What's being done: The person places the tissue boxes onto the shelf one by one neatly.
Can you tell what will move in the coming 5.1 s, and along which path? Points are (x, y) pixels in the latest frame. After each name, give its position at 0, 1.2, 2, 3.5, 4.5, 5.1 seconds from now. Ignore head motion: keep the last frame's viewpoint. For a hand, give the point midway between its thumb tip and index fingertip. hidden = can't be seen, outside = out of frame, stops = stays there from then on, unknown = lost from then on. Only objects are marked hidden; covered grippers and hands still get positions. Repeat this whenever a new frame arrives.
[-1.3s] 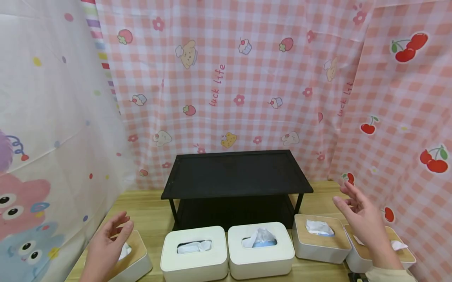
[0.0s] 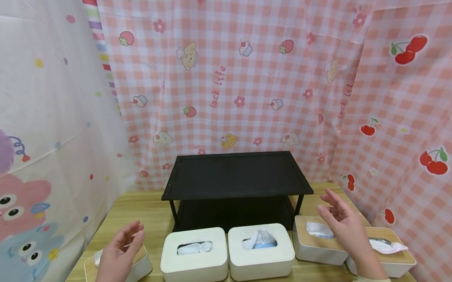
left hand: (145, 221) (156, 225) (166, 232) (169, 237) stops
right hand: (317, 194) (294, 204) (281, 208) (257, 224) (244, 233) (239, 237)

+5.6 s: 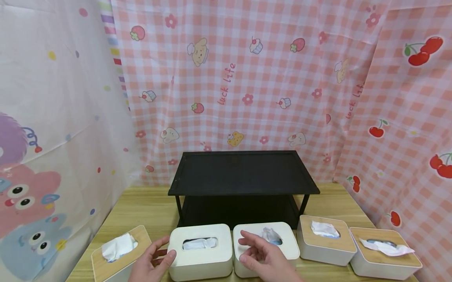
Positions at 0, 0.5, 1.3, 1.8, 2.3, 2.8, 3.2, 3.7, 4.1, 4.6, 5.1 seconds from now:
white tissue box: (266, 248) (266, 248) (266, 248) (266, 248) (270, 245) (271, 245) stops
left hand: (176, 237) (176, 239) (175, 243) (176, 243) (176, 243) (181, 244) stops
right hand: (239, 240) (230, 250) (228, 262) (227, 264) (229, 262) (233, 245) (234, 253) (233, 254) (231, 252) stops

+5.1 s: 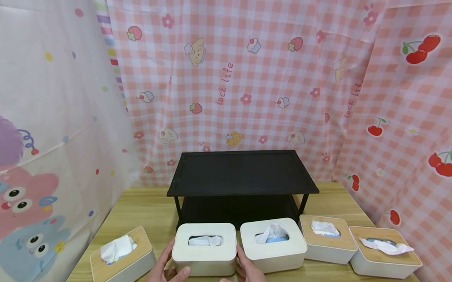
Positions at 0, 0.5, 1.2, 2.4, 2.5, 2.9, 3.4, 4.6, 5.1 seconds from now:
white tissue box: (205, 248) (205, 247) (204, 248) (204, 234) (204, 232) (204, 227) stops
left hand: (183, 246) (182, 246) (182, 246) (182, 231) (183, 228) (184, 222) (185, 220) (187, 227) (187, 229)
right hand: (229, 252) (229, 251) (227, 251) (225, 238) (225, 236) (223, 228) (223, 226) (225, 234) (224, 233)

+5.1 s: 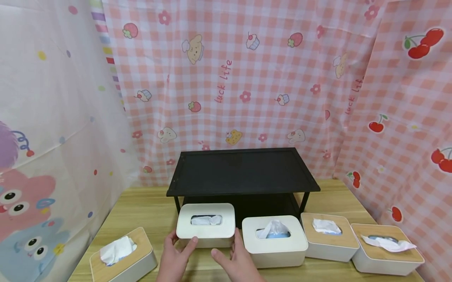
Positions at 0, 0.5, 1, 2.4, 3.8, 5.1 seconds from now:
white tissue box: (206, 225) (206, 222) (206, 219) (205, 213) (206, 209) (206, 206)
left hand: (188, 229) (188, 224) (187, 221) (187, 214) (187, 212) (191, 208)
right hand: (225, 232) (226, 229) (224, 224) (222, 215) (220, 215) (219, 211)

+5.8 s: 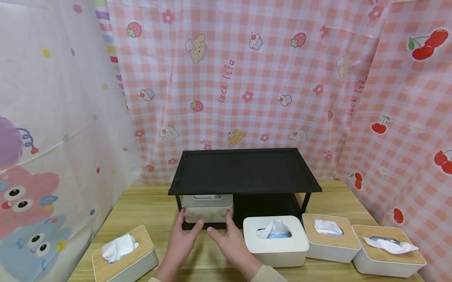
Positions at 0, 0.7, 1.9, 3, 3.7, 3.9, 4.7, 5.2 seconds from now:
white tissue box: (275, 240) (275, 240) (275, 240) (274, 240) (275, 240) (273, 240) (260, 240) (260, 239)
left hand: (192, 210) (194, 222) (220, 235) (243, 248) (249, 252) (248, 251) (235, 248) (235, 245)
right hand: (218, 213) (218, 233) (270, 239) (294, 236) (293, 236) (292, 237) (284, 238) (284, 237)

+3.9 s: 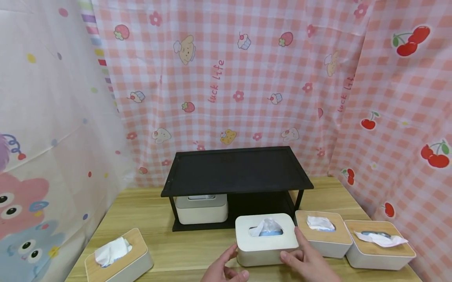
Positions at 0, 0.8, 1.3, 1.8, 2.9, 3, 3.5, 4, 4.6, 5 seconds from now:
white tissue box: (267, 238) (254, 238) stops
left hand: (242, 250) (229, 247) (229, 244) stops
right hand: (286, 235) (277, 235) stops

